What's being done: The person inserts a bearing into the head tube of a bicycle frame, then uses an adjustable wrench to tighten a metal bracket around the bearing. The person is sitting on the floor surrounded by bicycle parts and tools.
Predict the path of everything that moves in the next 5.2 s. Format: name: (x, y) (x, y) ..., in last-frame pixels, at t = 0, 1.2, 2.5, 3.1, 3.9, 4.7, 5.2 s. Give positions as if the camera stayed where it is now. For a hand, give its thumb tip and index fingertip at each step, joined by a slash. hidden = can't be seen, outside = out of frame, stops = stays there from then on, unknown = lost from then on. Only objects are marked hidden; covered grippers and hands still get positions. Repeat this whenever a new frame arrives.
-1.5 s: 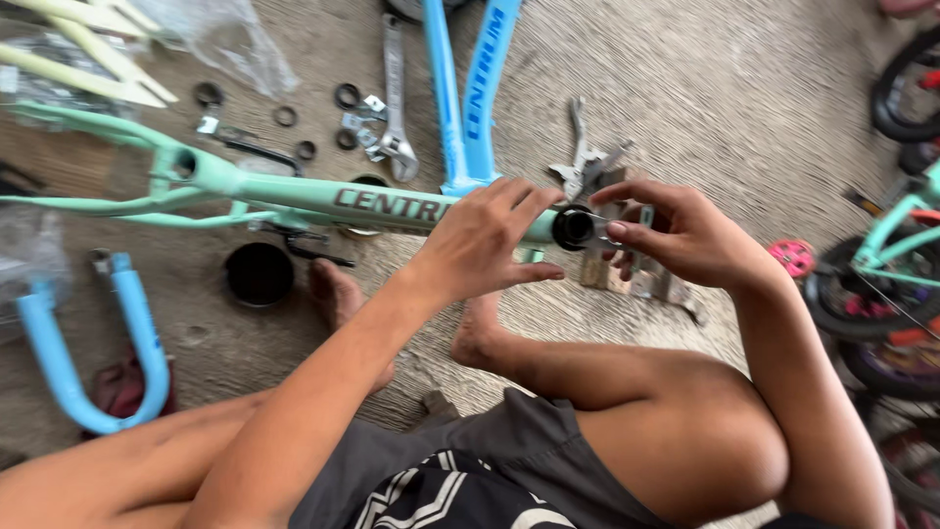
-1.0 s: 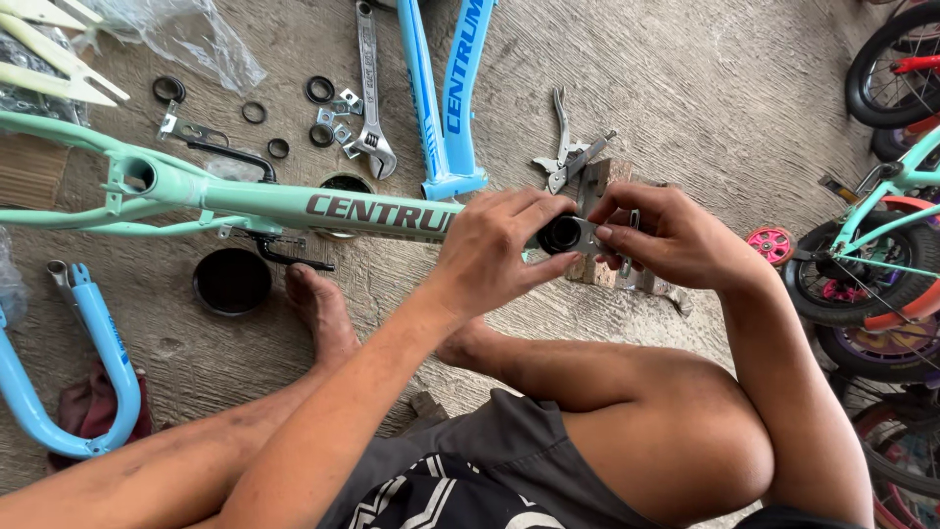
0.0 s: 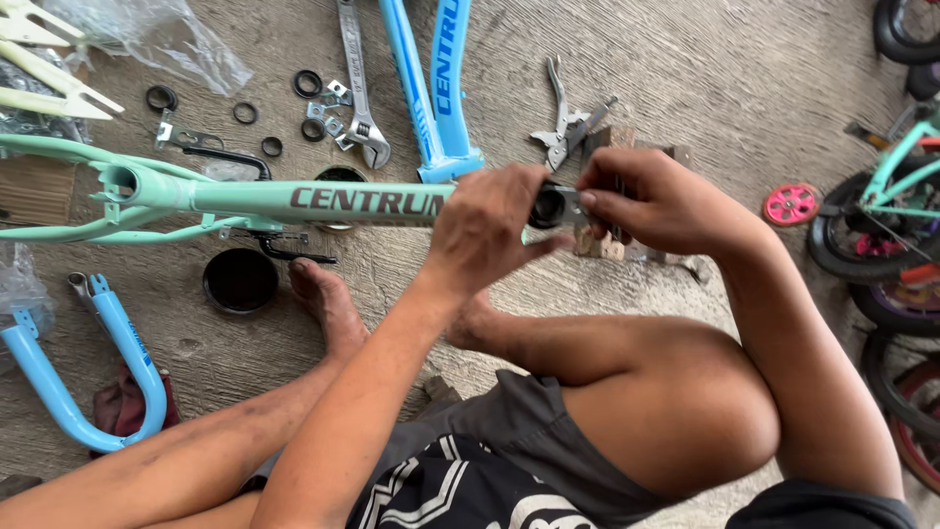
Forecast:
mint green bicycle frame: (286, 201) (293, 163) (283, 169) (281, 171) (273, 226) (282, 233) (277, 220)
metal bracket with holes: (577, 207) (582, 136) (569, 137) (567, 142) (563, 247) (571, 255) (567, 234)
black headset bearing nut: (545, 206) (547, 157) (542, 163) (538, 167) (526, 253) (541, 258) (534, 240)
left hand: (576, 240)/(538, 179) (544, 198)/(520, 144) (538, 203)/(513, 153) (531, 207)/(512, 158) (560, 272)/(532, 229) (574, 274)/(536, 234) (560, 256)/(533, 216)
right hand: (584, 201)/(582, 202) (595, 160)/(593, 150) (579, 163)/(585, 163) (577, 181)/(585, 156) (554, 271)/(557, 225) (562, 276)/(585, 240) (557, 258)/(577, 222)

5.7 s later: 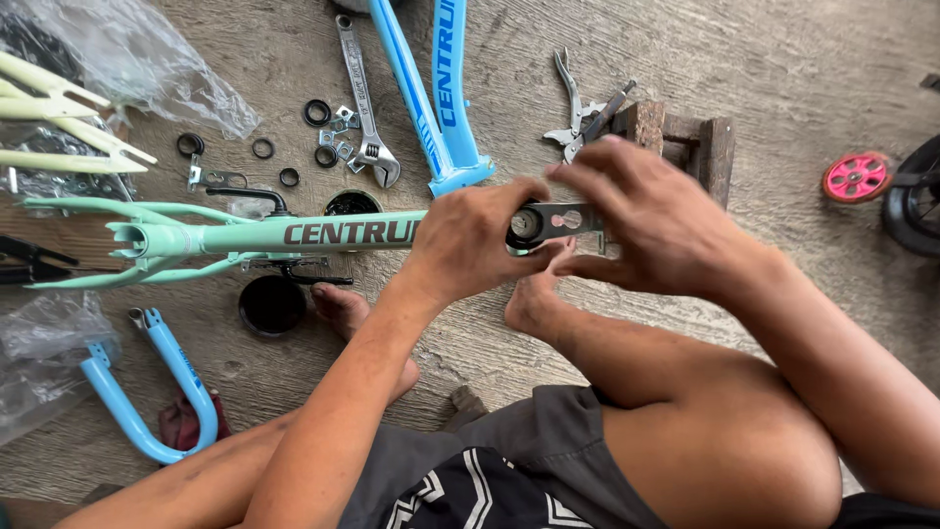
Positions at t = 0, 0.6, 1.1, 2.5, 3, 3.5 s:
mint green bicycle frame: (286, 235) (273, 243) (288, 242) (213, 209) (193, 235) (350, 292)
metal bracket with holes: (570, 220) (551, 235) (517, 243) (383, 160) (484, 4) (541, 43)
black headset bearing nut: (526, 225) (502, 241) (472, 247) (334, 171) (426, 45) (500, 103)
left hand: (564, 251)/(539, 198) (535, 238)/(471, 234) (506, 255)/(435, 235) (216, 239)/(202, 196) (242, 258)/(171, 192) (374, 304)/(329, 274)
right hand: (568, 264)/(563, 168) (529, 226)/(526, 231) (533, 219)/(518, 217) (590, 412)/(610, 412) (602, 295)/(619, 288) (584, 171)/(583, 96)

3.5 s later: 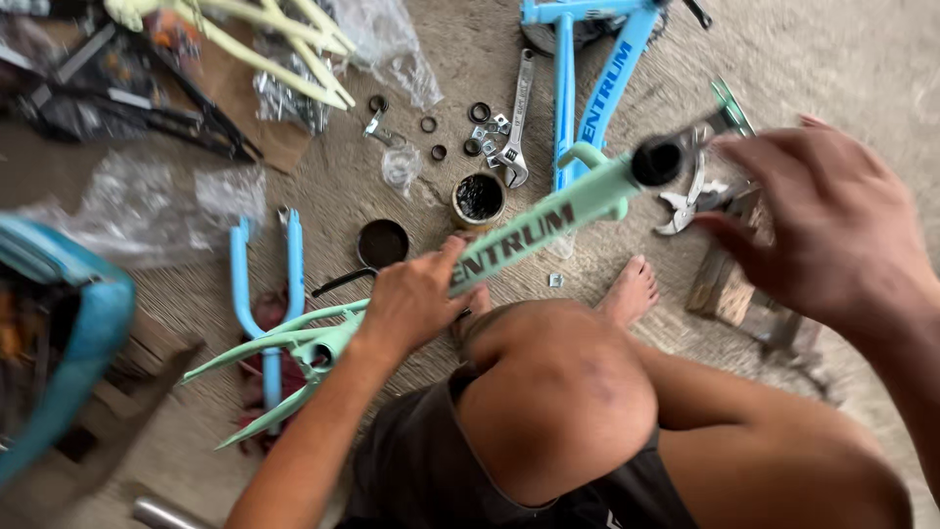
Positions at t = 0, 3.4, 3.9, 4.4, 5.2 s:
mint green bicycle frame: (467, 269) (481, 302) (551, 295) (668, 303) (668, 303)
metal bracket with holes: (712, 123) hidden (674, 220) (596, 222) hidden
black headset bearing nut: (656, 160) (655, 258) (679, 237) (696, 241) (696, 241)
large dark adjustable wrench: hidden (608, 35) (912, 321) (828, 396) (813, 392)
left hand: (483, 286)/(457, 249) (511, 364)/(502, 305) (498, 324)/(505, 265) (487, 289)/(499, 207) (825, 158)/(804, 99)
right hand: (720, 230)/(743, 167) (546, 25)/(539, 29) (909, 277)/outside (842, 318)/(829, 303) (831, 311)/(811, 285)

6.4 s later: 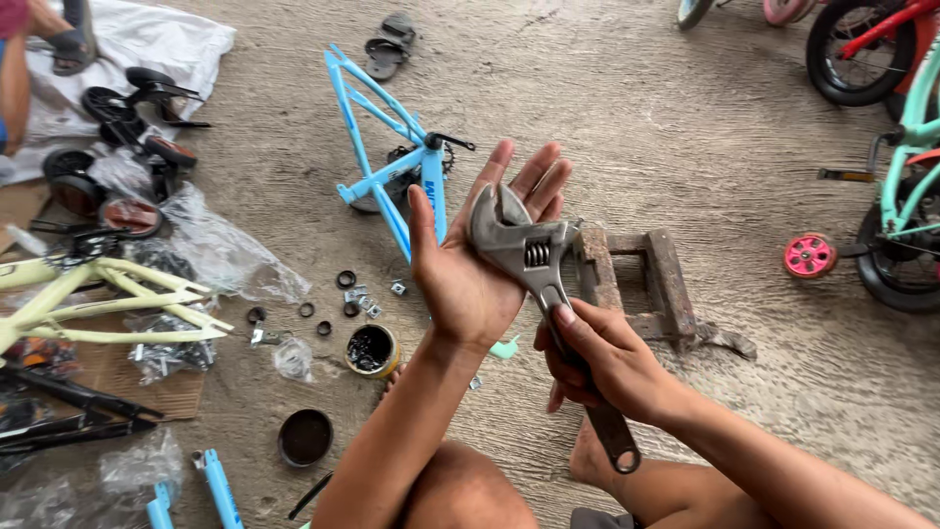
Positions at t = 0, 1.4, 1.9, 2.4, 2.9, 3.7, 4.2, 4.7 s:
large dark adjustable wrench: (561, 316) (565, 293) (564, 293) (561, 289) (584, 290) (576, 299) stops
left hand: (410, 190)/(509, 145) (562, 237)/(551, 217) (559, 238)/(547, 215) (562, 236)/(552, 211) (599, 263)/(594, 220) (593, 302)/(582, 249) (603, 302)/(595, 243) (607, 299)/(606, 254)
right hand: (568, 308)/(545, 344) (563, 272)/(544, 301) (563, 276)/(547, 304) (557, 278)/(540, 305) (587, 302)/(555, 314) (595, 326)/(557, 331) (596, 327)/(559, 342) (592, 330)/(552, 332)

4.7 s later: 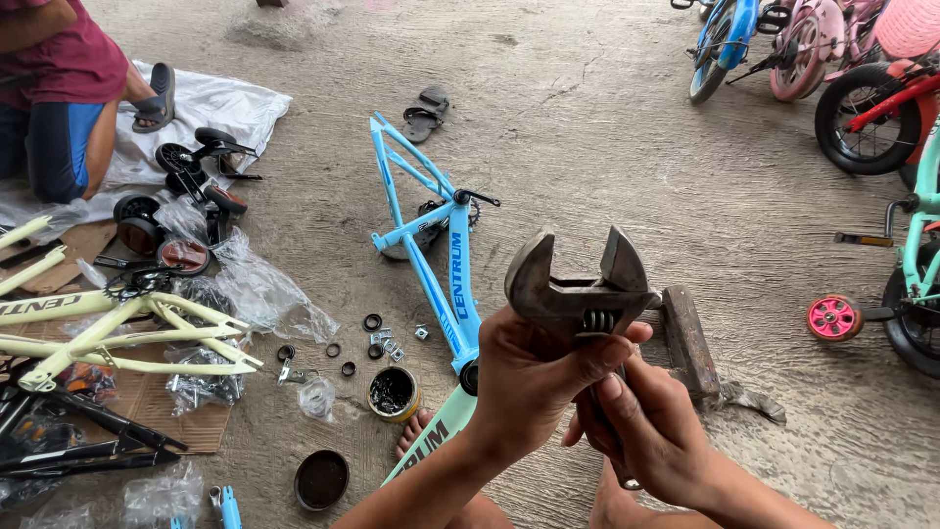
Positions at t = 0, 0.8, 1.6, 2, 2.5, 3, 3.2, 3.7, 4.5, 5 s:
mint green bicycle frame: (433, 439) (433, 439) outside outside stops
metal bracket with holes: hidden hidden (533, 362) (560, 369) (569, 371) (571, 379) (567, 379) stops
black headset bearing nut: (470, 378) (470, 378) (510, 392) (537, 403) (544, 408) (546, 415) (544, 417) (540, 420) stops
large dark adjustable wrench: (593, 350) (593, 350) (664, 392) (690, 447) (637, 488) (595, 515) (573, 511) (603, 506) stops
left hand: (623, 344)/(622, 304) (618, 342)/(599, 289) (518, 432)/(495, 372) (543, 451)/(523, 381) (538, 455)/(525, 384) (534, 466)/(525, 386) (533, 466)/(523, 385) (527, 471)/(521, 388) stops
right hand: (611, 376)/(572, 377) (615, 374)/(578, 385) (642, 410)/(664, 389) (665, 465)/(694, 437) (625, 513)/(638, 483) (581, 512)/(579, 510) (565, 490)/(557, 493) (586, 464)/(574, 482) (575, 463)/(559, 477) (577, 457)/(571, 485)

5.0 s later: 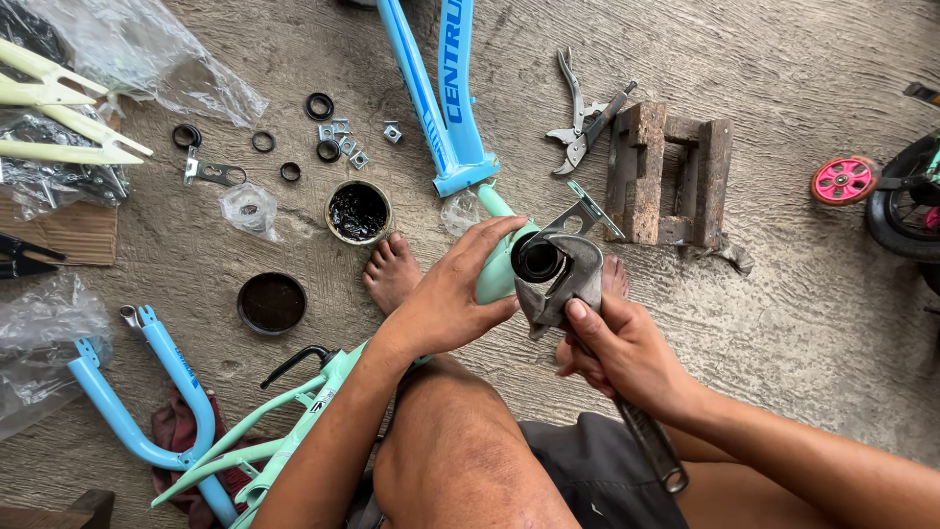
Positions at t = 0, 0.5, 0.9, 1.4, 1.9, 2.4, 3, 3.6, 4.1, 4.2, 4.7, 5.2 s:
large dark adjustable wrench: (595, 350) (596, 345) (596, 347) (591, 354) (581, 355) (582, 363) (597, 360) (596, 361) (594, 369) (594, 372) (591, 367) (599, 387)
right hand: (579, 303)/(559, 325) (575, 301)/(569, 344) (577, 302)/(558, 321) (569, 306)/(549, 310) (562, 309)/(541, 305) (559, 307)/(537, 294) (565, 307)/(550, 311) (566, 306)/(548, 311) (560, 308)/(541, 298) (560, 310)/(542, 298) (560, 310)/(541, 304) (574, 325)/(546, 307)

